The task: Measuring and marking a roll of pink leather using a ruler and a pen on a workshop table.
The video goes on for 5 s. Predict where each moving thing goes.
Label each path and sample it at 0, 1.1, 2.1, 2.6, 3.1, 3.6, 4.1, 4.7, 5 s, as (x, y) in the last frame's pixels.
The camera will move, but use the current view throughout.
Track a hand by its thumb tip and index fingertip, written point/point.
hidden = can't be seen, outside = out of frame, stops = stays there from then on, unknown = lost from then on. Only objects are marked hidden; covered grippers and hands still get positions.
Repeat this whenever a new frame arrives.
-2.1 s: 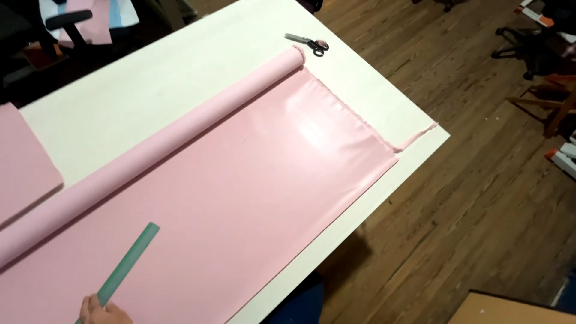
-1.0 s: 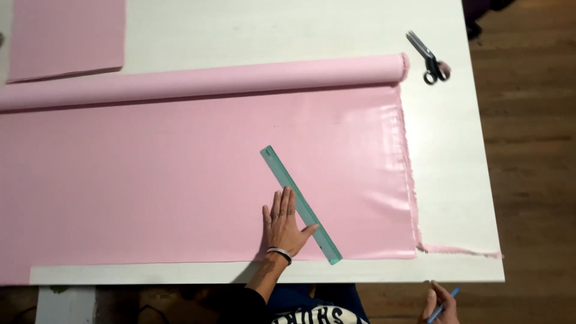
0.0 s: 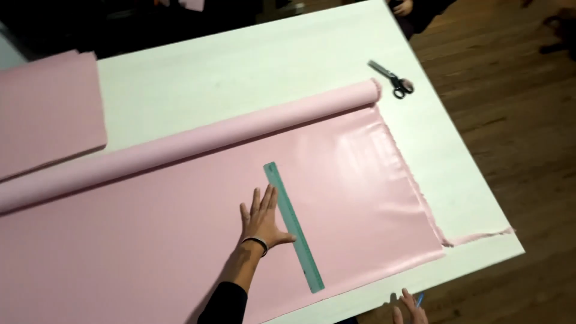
green plastic ruler: (292, 225) (293, 217) (290, 216) (289, 217) (288, 216) (288, 217) (294, 212) stops
blue pen: (419, 303) (327, 291) (323, 291) (323, 292) (322, 291) (324, 292) (350, 282) stops
right hand: (395, 296)/(403, 286) (317, 294)/(317, 274) (314, 298)/(310, 278) (312, 297)/(311, 276) (311, 300)/(309, 277) (312, 300)/(310, 278) (336, 286)/(340, 266) stops

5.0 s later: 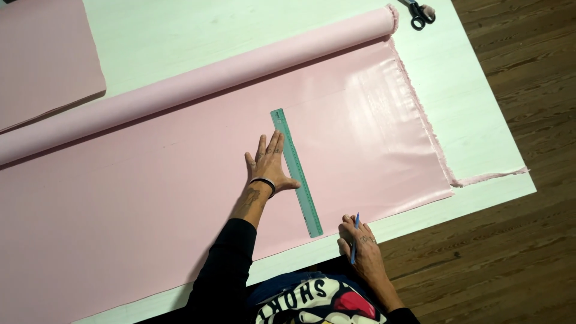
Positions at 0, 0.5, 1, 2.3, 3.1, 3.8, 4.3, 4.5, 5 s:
blue pen: (355, 238) (354, 240) (355, 238) (354, 238) (354, 237) (353, 238) (353, 236) (349, 216) (287, 127)
right hand: (341, 241)/(345, 223) (340, 241)/(344, 224) (342, 241)/(346, 222) (340, 240)/(344, 223) (339, 240)/(344, 222) (339, 240)/(343, 223) (339, 236)/(341, 216) (338, 202)/(333, 187) (286, 129)/(287, 122)

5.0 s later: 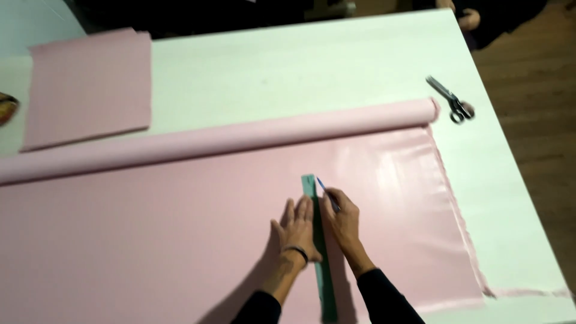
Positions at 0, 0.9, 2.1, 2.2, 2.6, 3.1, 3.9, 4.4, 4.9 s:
green plastic ruler: (320, 248) (322, 234) (322, 244) (320, 244) (323, 255) (277, 279) (183, 253) (183, 248) (184, 248)
blue pen: (328, 193) (337, 248) outside outside outside outside outside outside outside
left hand: (322, 261)/(311, 198) (326, 259)/(312, 197) (324, 267)/(311, 204) (323, 267)/(311, 204) (324, 273)/(312, 210) (278, 301)/(264, 235) (184, 272)/(178, 207) stops
right hand: (326, 196)/(328, 188) (335, 261)/(338, 253) outside outside outside outside outside outside outside

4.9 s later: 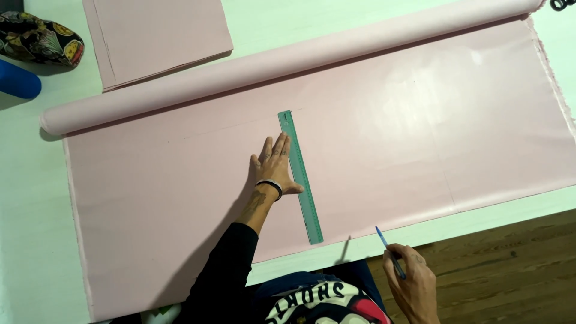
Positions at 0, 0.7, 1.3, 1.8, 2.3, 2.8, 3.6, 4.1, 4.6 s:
blue pen: (390, 251) (386, 250) (384, 249) (383, 248) (380, 247) (372, 242) (569, 299) hidden hidden
right hand: (386, 256)/(391, 248) (383, 255)/(388, 249) (381, 254)/(386, 247) (378, 253)/(384, 246) (376, 251)/(382, 244) (370, 246)/(373, 239) (526, 289)/(527, 276) unknown

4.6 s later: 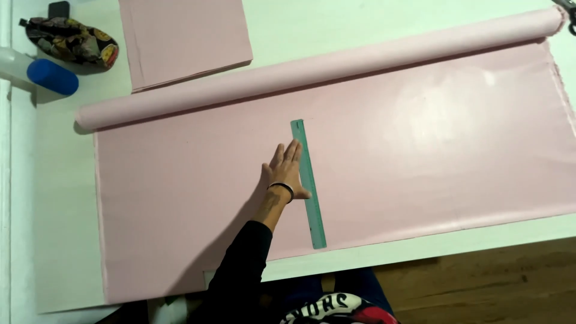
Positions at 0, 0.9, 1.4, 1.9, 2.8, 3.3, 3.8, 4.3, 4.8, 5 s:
green plastic ruler: (309, 183) (310, 186) (311, 189) (314, 192) (366, 228) (396, 241) (391, 246) (391, 247) (394, 243) (395, 242)
blue pen: hidden (349, 258) (349, 260) (350, 258) (450, 247) (476, 239) (473, 236) (473, 237) stops
left hand: (309, 203)/(300, 147) (312, 201)/(303, 147) (314, 200)/(301, 145) (315, 204)/(304, 148) (369, 231)/(327, 214) (383, 274)/(364, 252) (378, 280)/(361, 261) (377, 279)/(359, 260) (377, 275)/(361, 255) (377, 274)/(361, 255)

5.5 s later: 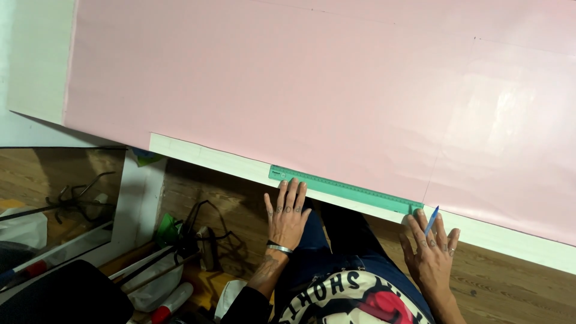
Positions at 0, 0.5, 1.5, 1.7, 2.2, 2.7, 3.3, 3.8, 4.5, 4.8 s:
green plastic ruler: (345, 191) (336, 187) (344, 183) (345, 183) (344, 183) (342, 186) (365, 190) (345, 202) (293, 70) (298, 71)
blue pen: (430, 224) (430, 207) (288, 158) (289, 158) (287, 158) (362, 161) (407, 196) (354, 231) (325, 241) (320, 242)
left hand: (311, 211)/(303, 184) (309, 210)/(300, 182) (306, 202)/(299, 188) (305, 203)/(300, 188) (305, 203)/(299, 188) (297, 199)/(302, 180) (306, 183)/(309, 178) (285, 151)/(284, 152) (299, 17)/(310, 4) (298, 82)/(313, 8)
right hand: (400, 239)/(409, 218) (397, 215)/(407, 190) (282, 154)/(282, 155) (283, 155)/(284, 155) (281, 155)/(282, 155) (361, 158)/(356, 156) (405, 198)/(409, 180) (359, 225)/(356, 205) (321, 231)/(330, 218) (314, 232)/(323, 226)

